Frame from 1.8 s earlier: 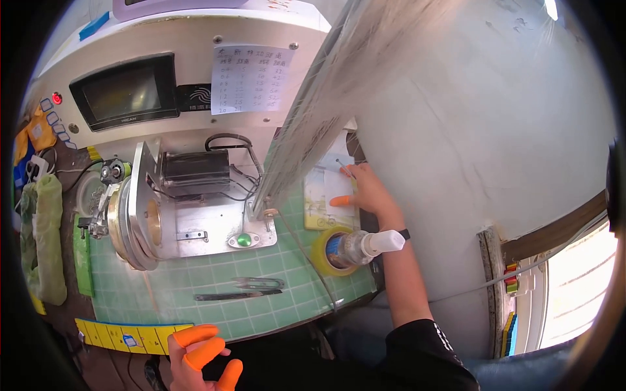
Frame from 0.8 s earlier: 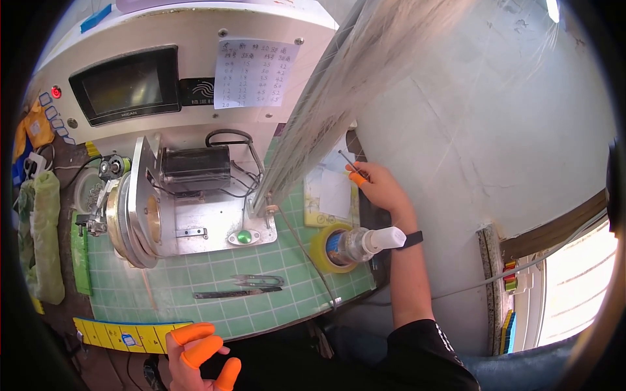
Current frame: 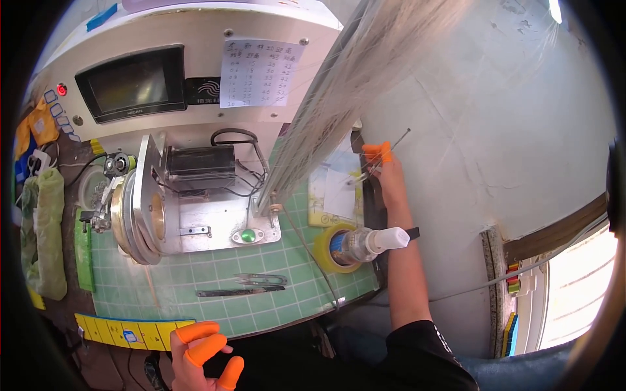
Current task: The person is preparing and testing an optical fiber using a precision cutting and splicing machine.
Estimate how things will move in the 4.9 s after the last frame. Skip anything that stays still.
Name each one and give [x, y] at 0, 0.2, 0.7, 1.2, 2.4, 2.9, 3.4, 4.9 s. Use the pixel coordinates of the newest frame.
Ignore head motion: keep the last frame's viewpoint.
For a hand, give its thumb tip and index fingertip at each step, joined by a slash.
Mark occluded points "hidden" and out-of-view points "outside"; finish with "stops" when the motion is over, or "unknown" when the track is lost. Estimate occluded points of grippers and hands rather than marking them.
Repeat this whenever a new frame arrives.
slim pen: [381, 157] [391, 156] [371, 167] [365, 168] [365, 167] [383, 166] [366, 178] [299, 358]
left hand: [235, 355]/[222, 340] [236, 354]/[222, 338] [240, 356]/[224, 337] [240, 355]/[224, 335] [238, 356]/[221, 335] [236, 357]/[220, 338] [235, 360]/[218, 342] [254, 381]/[244, 367]
right hand: [381, 146]/[367, 154] [387, 149]/[373, 155] [351, 168]/[345, 165] [343, 169]/[341, 168] [343, 169]/[342, 169] [364, 162]/[357, 162] [361, 185]/[366, 175] [298, 370]/[247, 348]

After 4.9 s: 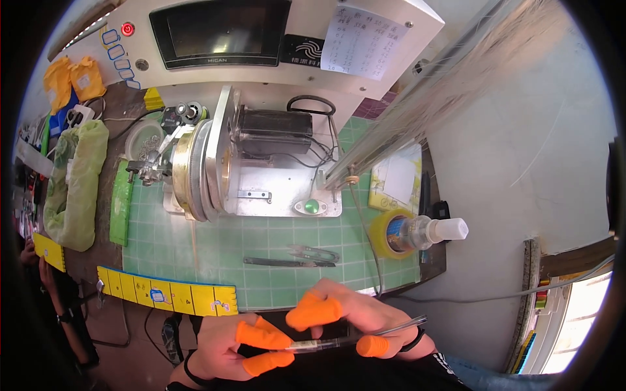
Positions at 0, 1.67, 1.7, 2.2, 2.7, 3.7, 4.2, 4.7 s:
slim pen: [350, 339] [421, 173] [427, 175] [458, 184] [456, 166] hidden hidden hidden
small white paper slip: [399, 181] [407, 185] [411, 186] [446, 201] [444, 193] [435, 192] [452, 184] [382, 383]
left hand: [293, 359]/[287, 344] [264, 331]/[260, 313] [266, 330]/[262, 312] [272, 326]/[272, 309] [268, 328]/[266, 311] [268, 328]/[263, 310] [269, 331]/[265, 311] [291, 356]/[301, 320]
right hand: [357, 351]/[299, 324] [405, 189]/[421, 190] [409, 191]/[424, 192] [453, 203]/[462, 199] [452, 179]/[459, 168] [434, 209]/[432, 177] [458, 194]/[453, 181] [460, 350]/[453, 355]

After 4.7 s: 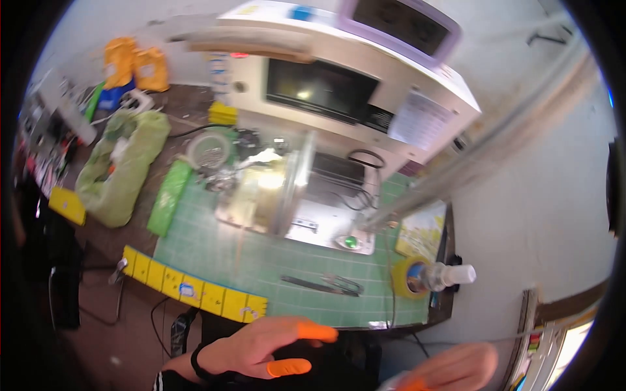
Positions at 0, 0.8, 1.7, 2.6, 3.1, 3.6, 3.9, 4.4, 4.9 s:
small white paper slip: [394, 383] [112, 298] [74, 178] hidden hidden hidden hidden hidden hidden
white-backed label sheet: [447, 186] [447, 186] [447, 186] [447, 186] [447, 186] [425, 183] [450, 176] [440, 217] [421, 218]
left hand: [313, 361]/[328, 329] [119, 287]/[128, 277] [64, 153]/[70, 147] [53, 161]/[51, 151] unknown
right hand: [458, 368]/[452, 371] [338, 351]/[332, 336] [358, 325]/[357, 313] [372, 357]/[378, 342] [482, 225]/[482, 219] [425, 192]/[423, 185] [442, 178]/[443, 173] [455, 251]/[448, 251] [425, 239]/[425, 220]

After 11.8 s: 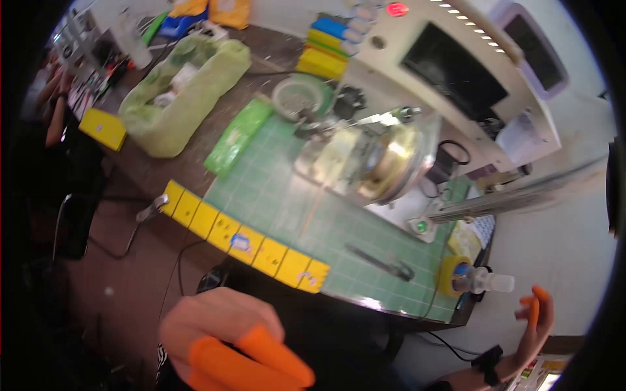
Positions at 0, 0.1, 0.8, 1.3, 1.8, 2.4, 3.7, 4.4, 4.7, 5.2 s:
left hand: outside outside [217, 362]/[212, 351] [288, 129]/[302, 111] [312, 148]/[314, 138] [334, 139]/[328, 136] [322, 138]/[320, 133] [333, 132]/[325, 130] stops
right hand: [525, 283]/[524, 272] [498, 347]/[496, 332] [399, 321]/[402, 304] [412, 271]/[416, 263] [399, 275]/[404, 259] [425, 267]/[429, 263] [345, 191]/[317, 203] [361, 176]/[345, 187] stops

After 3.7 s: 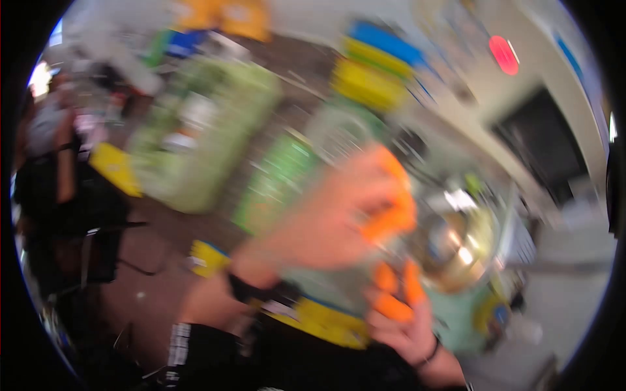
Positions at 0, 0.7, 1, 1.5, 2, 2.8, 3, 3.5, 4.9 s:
left hand: [399, 218]/[397, 213] [410, 207]/[401, 203] [409, 210]/[401, 208] [410, 208]/[402, 206] [409, 207]/[403, 206] [407, 210]/[401, 210] [407, 214]/[399, 212] [406, 210]/[399, 209] [394, 216]/[394, 212]
right hand: [412, 257]/[384, 277] [430, 244]/[414, 261] [429, 244]/[411, 260] [429, 242]/[415, 258] [428, 241]/[416, 264] [431, 243]/[419, 268] [431, 243]/[420, 269] [432, 240]/[419, 266] [414, 237]/[383, 250]

